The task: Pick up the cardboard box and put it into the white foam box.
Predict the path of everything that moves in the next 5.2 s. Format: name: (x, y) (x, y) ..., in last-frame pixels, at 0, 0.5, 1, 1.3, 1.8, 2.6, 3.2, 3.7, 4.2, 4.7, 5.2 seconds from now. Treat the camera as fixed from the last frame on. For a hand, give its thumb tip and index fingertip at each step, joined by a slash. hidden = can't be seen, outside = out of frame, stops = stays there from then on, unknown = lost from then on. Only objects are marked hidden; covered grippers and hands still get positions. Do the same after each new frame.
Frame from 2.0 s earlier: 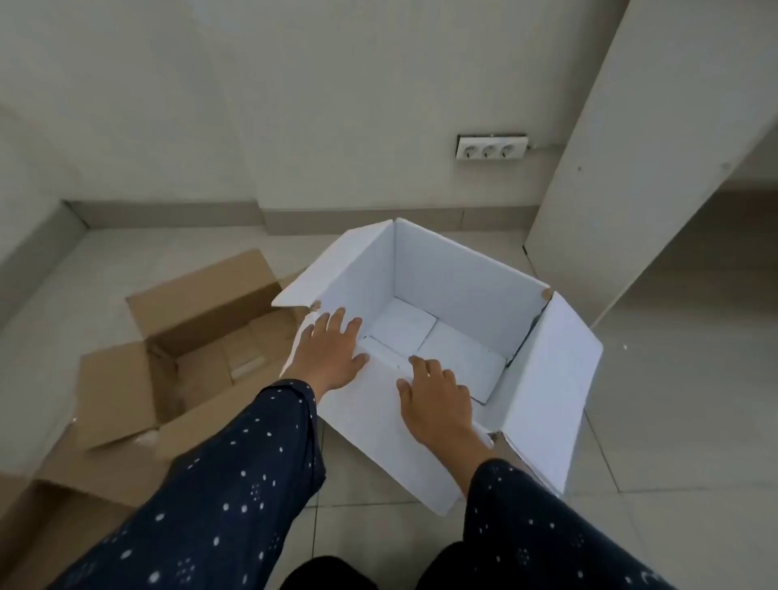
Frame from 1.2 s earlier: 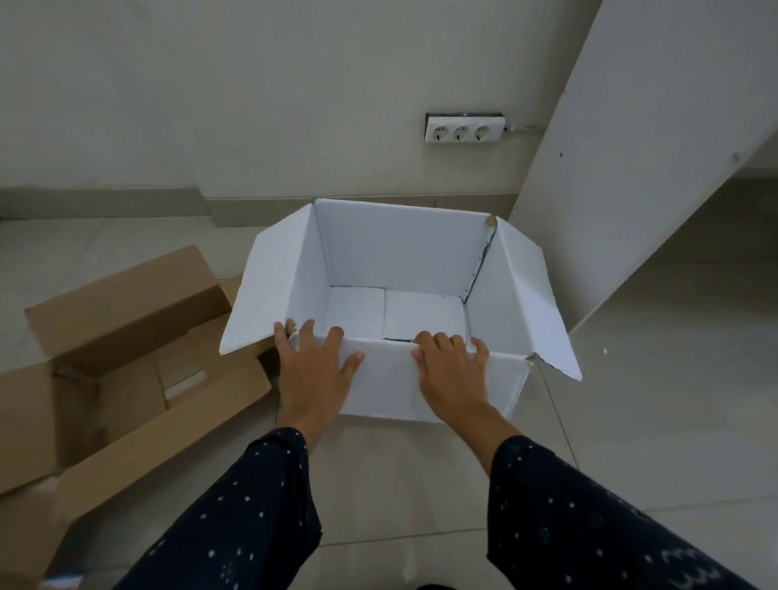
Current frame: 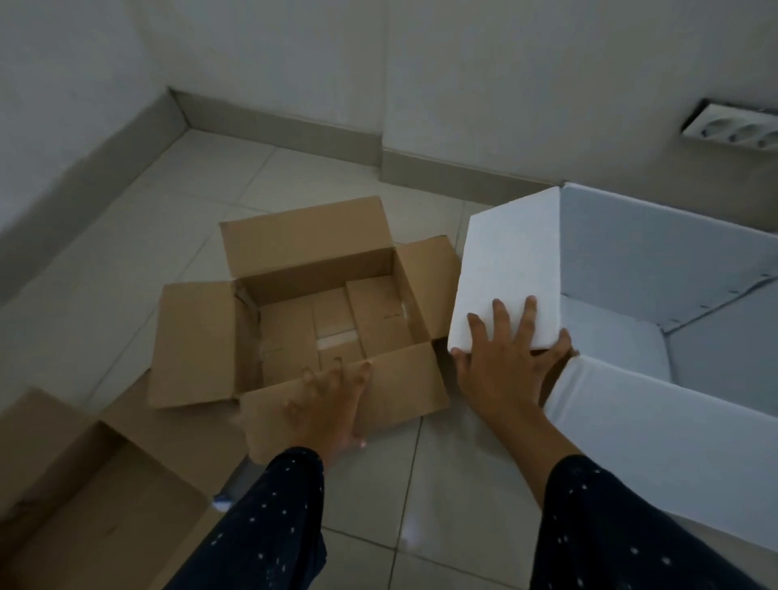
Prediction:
larger brown cardboard box: (319, 326) (329, 282) (319, 274) (319, 274) (319, 274) (319, 274) (300, 312) (303, 438) (322, 488) (254, 471) (506, 283)
small brown cardboard box with lettering: (103, 505) (103, 505) (103, 505) (76, 541) (35, 456) outside stops
left hand: (366, 440)/(369, 360) (413, 369)/(384, 316) (324, 377)/(299, 336) (223, 511)/(167, 490) (119, 491)/(114, 447) (263, 388)/(272, 334) (285, 404)/(308, 375) (328, 562)/(323, 518) (164, 515)/(131, 514) (77, 493)/(85, 481) (103, 198)/(107, 207)
right hand: (455, 348)/(475, 316) (431, 385)/(424, 349) (361, 440)/(351, 414) (251, 510)/(245, 486) (248, 535)/(240, 510) (325, 416)/(322, 399) (407, 354)/(432, 367) (444, 453)/(468, 448) (431, 505)/(438, 475) (398, 453)/(405, 391) outside

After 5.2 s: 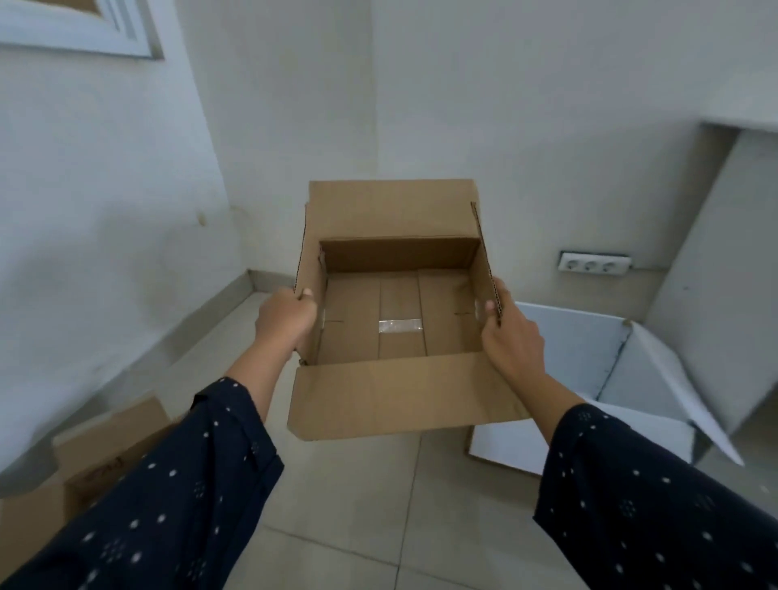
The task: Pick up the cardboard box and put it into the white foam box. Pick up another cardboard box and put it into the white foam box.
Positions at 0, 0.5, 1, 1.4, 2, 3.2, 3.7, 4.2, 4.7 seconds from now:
larger brown cardboard box: (399, 310) (571, 305) (551, 365) (545, 375) (522, 361) stops
small brown cardboard box with lettering: (91, 474) (91, 474) (91, 474) (91, 474) (91, 474) (91, 474) (132, 472) (223, 390) (412, 302)
left hand: (305, 289)/(293, 297) (499, 266)/(491, 280) (490, 329)/(483, 327) (484, 355)/(478, 326) (451, 359)/(440, 345) (18, 573)/outside (27, 525)/(25, 536) (138, 401)/(140, 411) (331, 289)/(331, 299)
right hand: (492, 302)/(498, 275) (703, 305)/(705, 288) (668, 376)/(669, 354) (649, 399)/(658, 368) (578, 360)/(583, 348) (209, 461)/(236, 431) (226, 438)/(226, 445) (298, 366)/(299, 372) (493, 292)/(495, 301)

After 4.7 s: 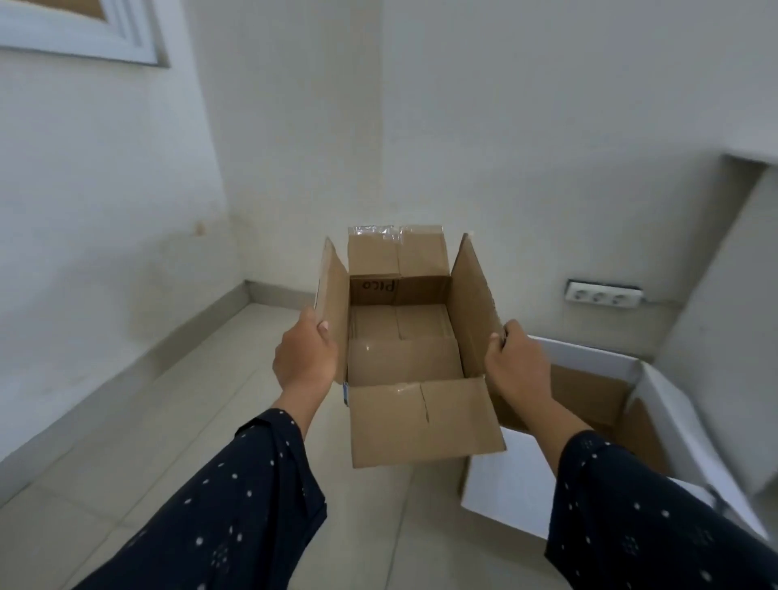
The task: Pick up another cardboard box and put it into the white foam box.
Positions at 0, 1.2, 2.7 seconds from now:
white foam box: (602, 432) (602, 432) (500, 337)
larger brown cardboard box: (602, 408) (602, 408) (526, 332)
small brown cardboard box with lettering: (405, 341) (555, 397) (487, 334)
left hand: (316, 321)/(316, 333) (504, 385)/(495, 384) (437, 331)/(429, 307)
right hand: (495, 333)/(497, 343) (631, 445)/(632, 440) (544, 346)/(566, 331)

